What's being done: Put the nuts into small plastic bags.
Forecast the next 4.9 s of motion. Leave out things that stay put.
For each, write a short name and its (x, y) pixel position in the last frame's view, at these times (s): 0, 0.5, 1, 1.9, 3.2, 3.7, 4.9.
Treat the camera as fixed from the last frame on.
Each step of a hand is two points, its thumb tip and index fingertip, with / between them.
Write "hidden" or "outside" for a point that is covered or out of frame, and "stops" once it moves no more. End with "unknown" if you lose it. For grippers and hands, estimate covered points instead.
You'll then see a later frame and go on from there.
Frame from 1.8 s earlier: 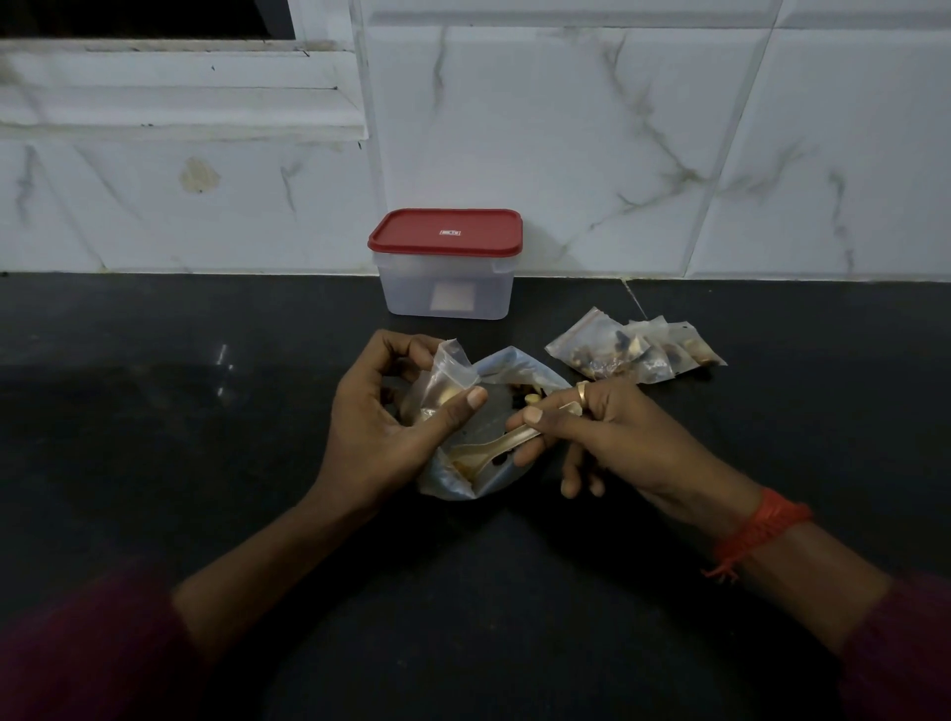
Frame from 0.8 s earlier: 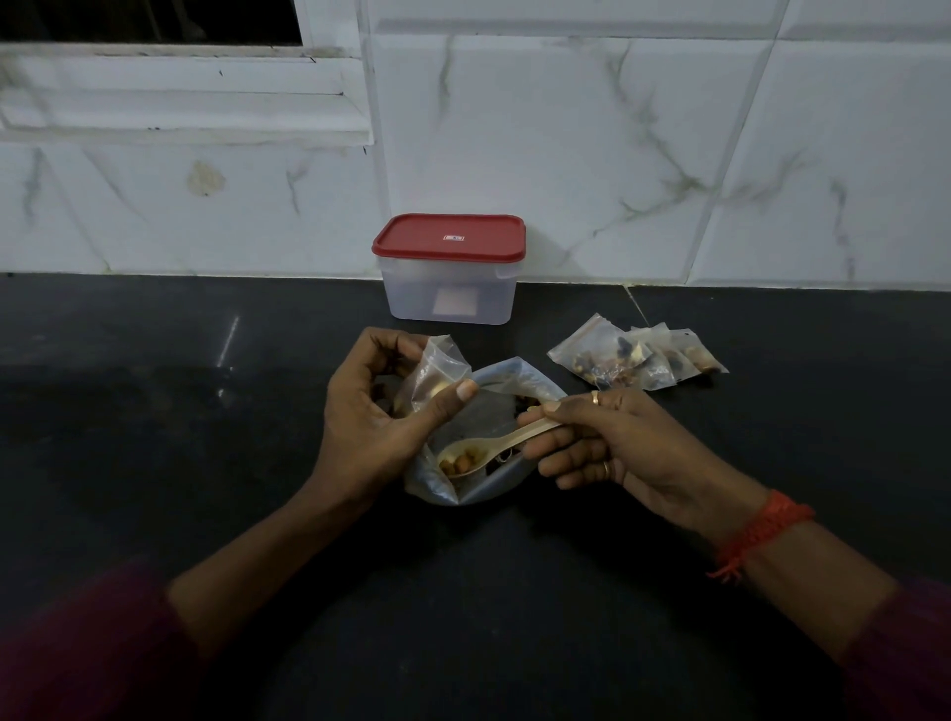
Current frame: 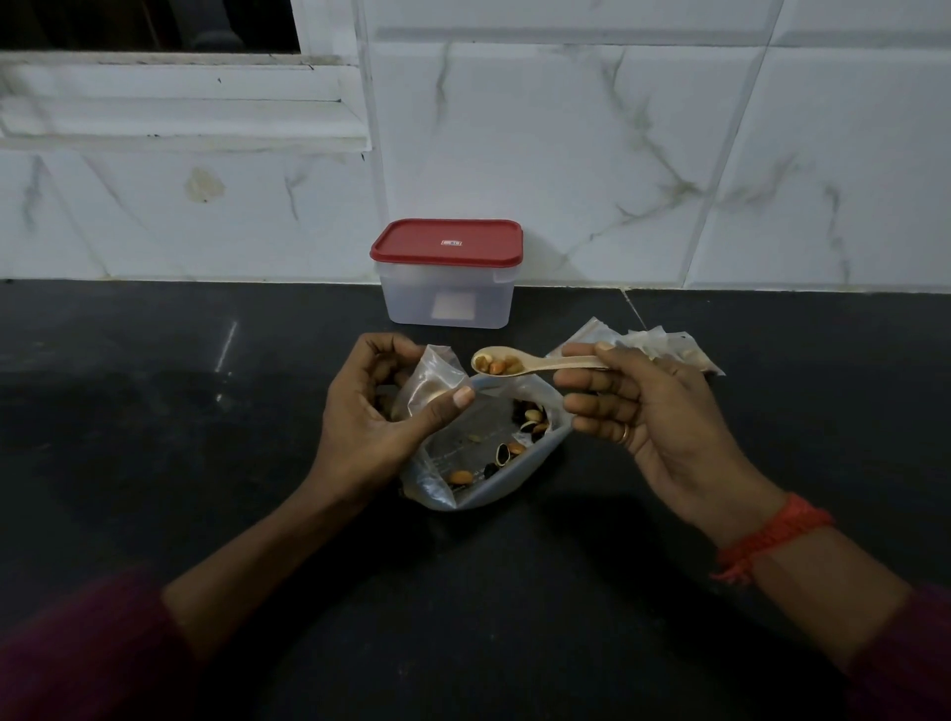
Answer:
small wooden spoon: (539, 363) (494, 372) (496, 339) (549, 415) (524, 424) (478, 385) hidden
small clear zip pouch: (428, 387) (427, 387) (421, 376) (420, 395) (421, 394) (423, 399) (446, 409)
left hand: (466, 397)/(425, 352) (465, 407)/(436, 351) (442, 373)/(448, 346) (441, 432)/(449, 352) (442, 425)/(450, 352) (447, 418)/(446, 353) (508, 433)/(456, 332)
right hand: (597, 343)/(563, 349) (540, 390)/(506, 362) (575, 352)/(529, 334) (576, 358)/(557, 387) (566, 382)/(544, 404) (527, 387)/(498, 367) (464, 452)/(457, 406)

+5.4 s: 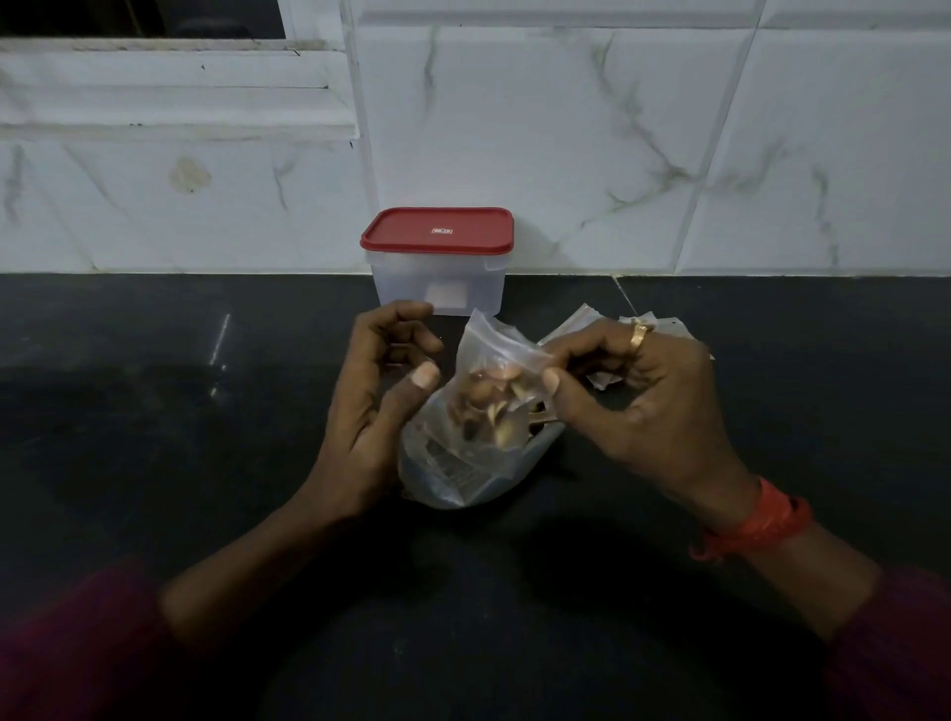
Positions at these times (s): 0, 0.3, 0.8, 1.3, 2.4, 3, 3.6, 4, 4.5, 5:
small clear zip pouch: (495, 387) (512, 512) (524, 428) (500, 429) (499, 428) (504, 442) (502, 445) (495, 437) (479, 401) (472, 394)
left hand: (434, 371)/(434, 313) (419, 358)/(423, 320) (468, 400)/(481, 370) (488, 419)/(501, 413) (471, 399)/(477, 387) (479, 398)/(481, 387) (485, 402)/(490, 396) (478, 392)/(483, 387) (445, 359)/(448, 356) (427, 351)/(435, 348)
right hand: (545, 371)/(540, 361) (531, 455)/(529, 444) (541, 420)/(541, 398) (523, 405)/(518, 345) (518, 409)/(516, 380) (504, 396)/(505, 379) (500, 400)/(503, 396) (491, 393)/(500, 387) (531, 374)/(539, 368) (471, 445)/(495, 419)

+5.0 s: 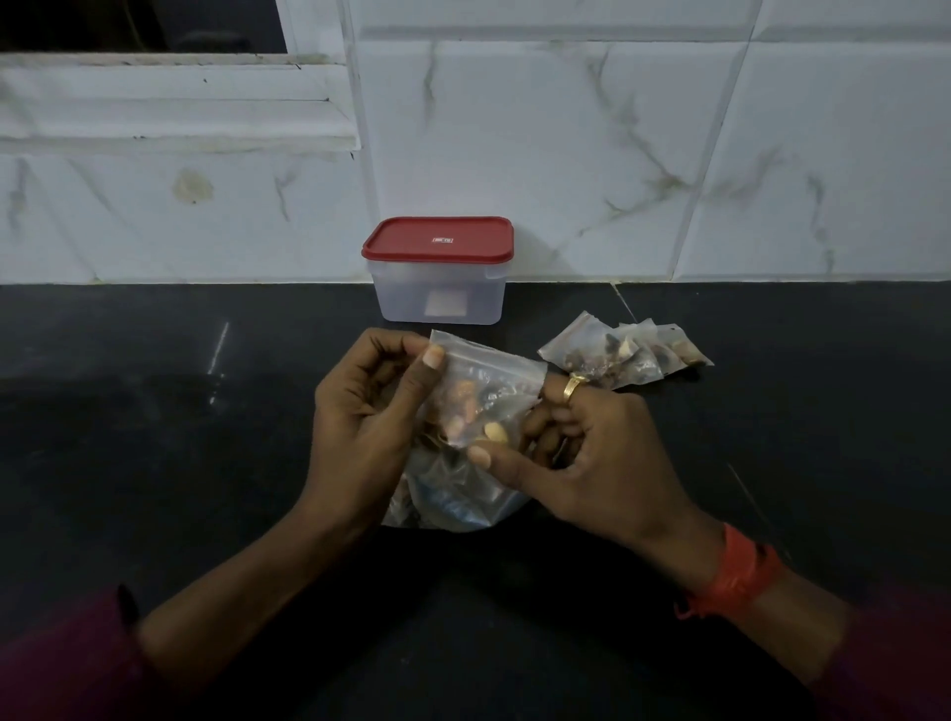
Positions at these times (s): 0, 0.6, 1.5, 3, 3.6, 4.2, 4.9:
small wooden spoon: (523, 428) (523, 428) (523, 428) (546, 313) (512, 289) (512, 299) (512, 299)
small clear zip pouch: (475, 401) (586, 337) (571, 359) (564, 356) stops
large clear bag with blue zip: (467, 476) (467, 476) (467, 476) (467, 476) (467, 476) (467, 476) (500, 433)
left hand: (431, 360)/(439, 357) (455, 399)/(431, 379) (421, 389)/(421, 366) (392, 355)/(394, 352) (399, 360)/(401, 358) (410, 364)/(404, 362) (412, 391)/(403, 409)
right hand: (476, 453)/(499, 426) (599, 339)/(609, 329) (609, 355)/(587, 346) (561, 297)/(561, 288) (510, 327)/(525, 311) (529, 297)/(531, 297) (562, 382)/(554, 400)

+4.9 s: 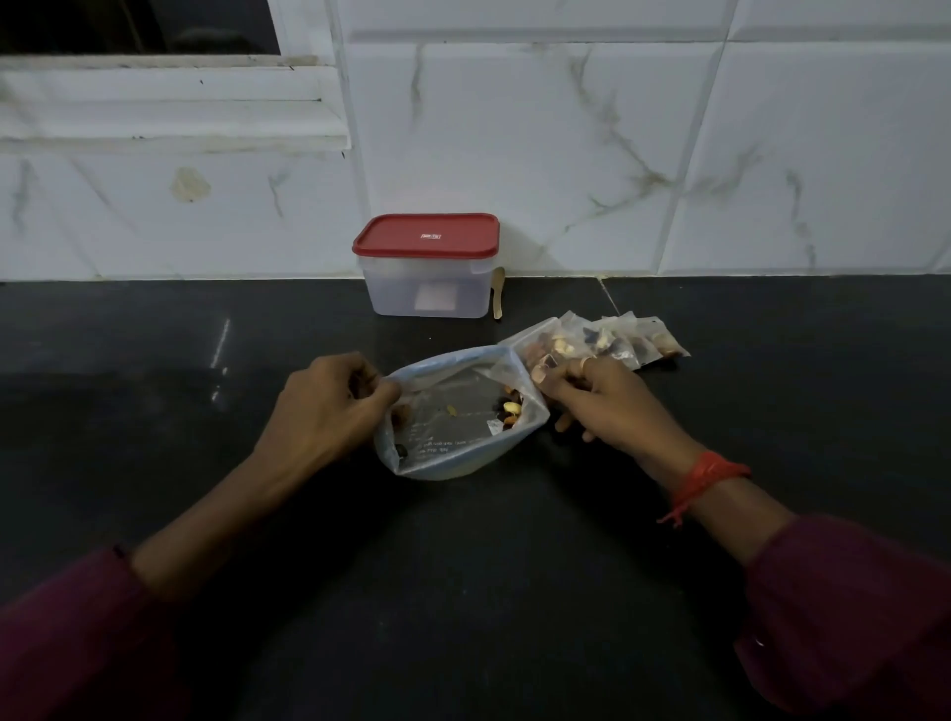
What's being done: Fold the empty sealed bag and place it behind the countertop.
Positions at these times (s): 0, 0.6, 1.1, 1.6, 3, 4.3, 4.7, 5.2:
large clear bag with blue zip: (462, 412) (473, 376) (470, 396) (473, 406) (476, 399) (463, 375) (464, 387) (471, 409)
left hand: (396, 380)/(388, 397) (401, 380)/(412, 349) (375, 388)/(376, 378) (390, 387)/(393, 381) (366, 351)/(411, 360) (365, 361)/(365, 350) (367, 369)/(363, 350) (410, 372)/(411, 378)
right hand: (539, 371)/(532, 388) (541, 374)/(536, 370) (561, 378)/(559, 362) (533, 399)/(525, 378) (536, 384)/(518, 368) (566, 373)/(560, 362) (559, 377)/(542, 356) (521, 390)/(511, 370)

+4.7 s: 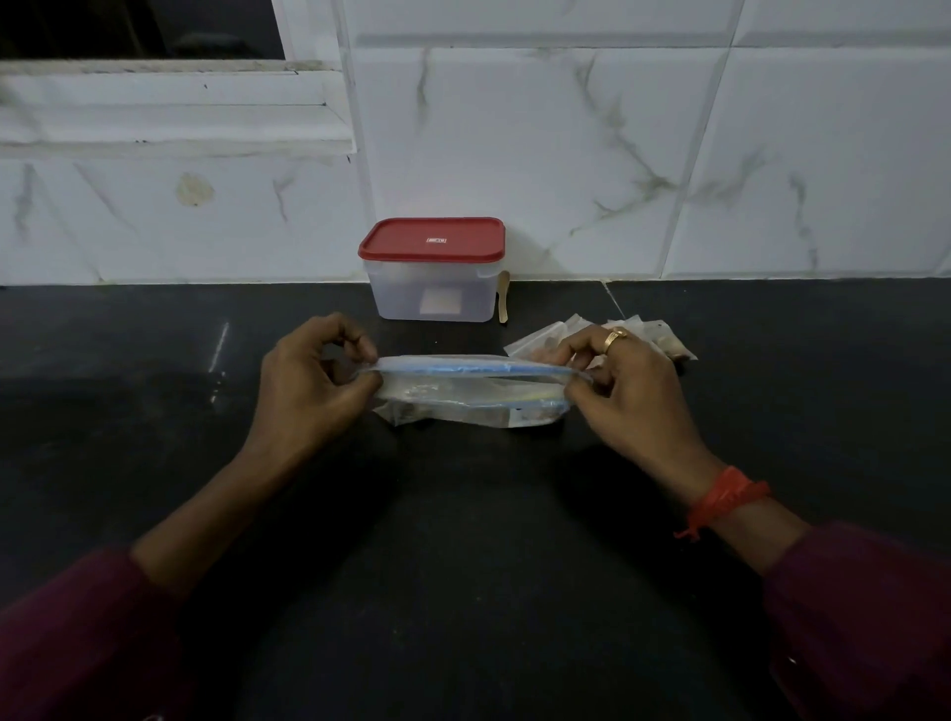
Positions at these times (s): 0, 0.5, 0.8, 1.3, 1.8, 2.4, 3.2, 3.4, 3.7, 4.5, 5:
large clear bag with blue zip: (473, 391) (480, 413) (469, 417) (473, 424) (477, 409) (488, 394) (485, 385) (485, 385) (494, 388) (485, 385) (482, 389)
left hand: (376, 374)/(373, 354) (421, 377)/(422, 382) (436, 417)/(425, 394) (438, 398)/(425, 405) (415, 363)/(380, 400) (384, 369)/(411, 370) (404, 371)/(418, 360) (404, 375)/(421, 363) (410, 376)/(421, 366) (388, 368)/(387, 362) (394, 388)/(387, 361)
right hand: (570, 381)/(553, 360) (532, 395)/(523, 374) (500, 427)/(482, 388) (493, 412)/(524, 398) (563, 365)/(560, 388) (596, 396)/(569, 368) (597, 364)/(565, 344) (599, 367)/(570, 337) (598, 356)/(565, 339) (590, 371)/(581, 361) (582, 379)/(578, 366)

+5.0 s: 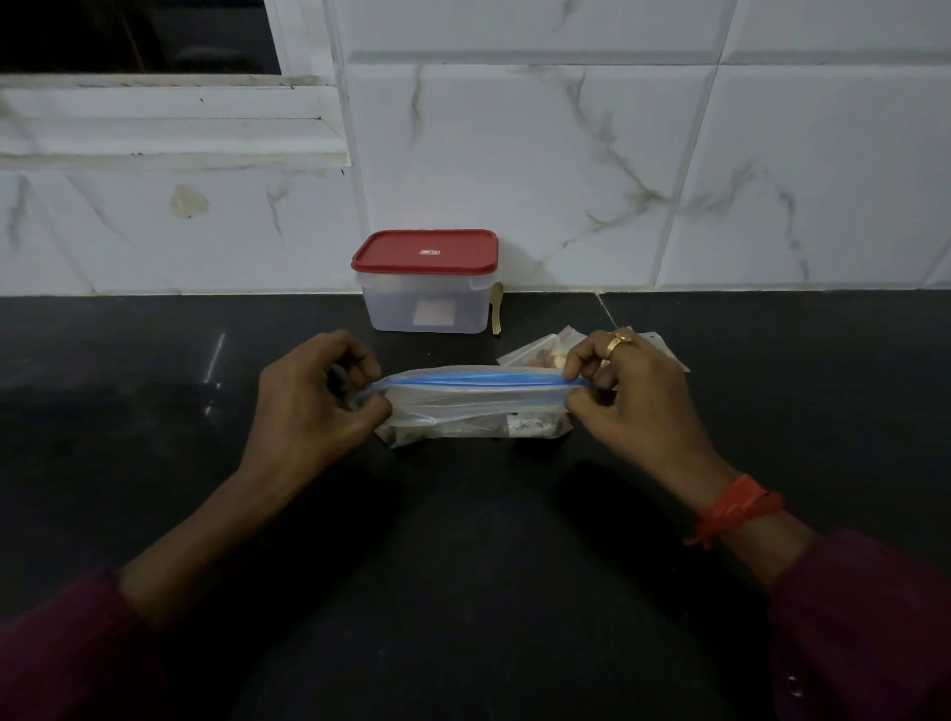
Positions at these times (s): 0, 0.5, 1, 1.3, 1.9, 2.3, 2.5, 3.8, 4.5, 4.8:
large clear bag with blue zip: (473, 403) (473, 418) (472, 425) (473, 422) (489, 425) (478, 420) (462, 411) (474, 416) (480, 410) (446, 469)
left hand: (384, 401)/(377, 374) (424, 404)/(423, 405) (441, 449)/(433, 431) (440, 412)/(391, 426) (408, 380)/(416, 415) (390, 362)/(400, 386) (378, 350)/(390, 373) (404, 394)/(390, 388) (364, 362)/(382, 394) (404, 383)/(411, 390)
right hand: (573, 392)/(569, 379) (514, 425)/(514, 399) (509, 438)/(501, 422) (528, 407)/(590, 399) (548, 379)/(572, 420) (550, 377)/(533, 413) (552, 386)/(524, 386) (553, 413)/(548, 402) (595, 367)/(587, 360) (563, 399)/(550, 399)

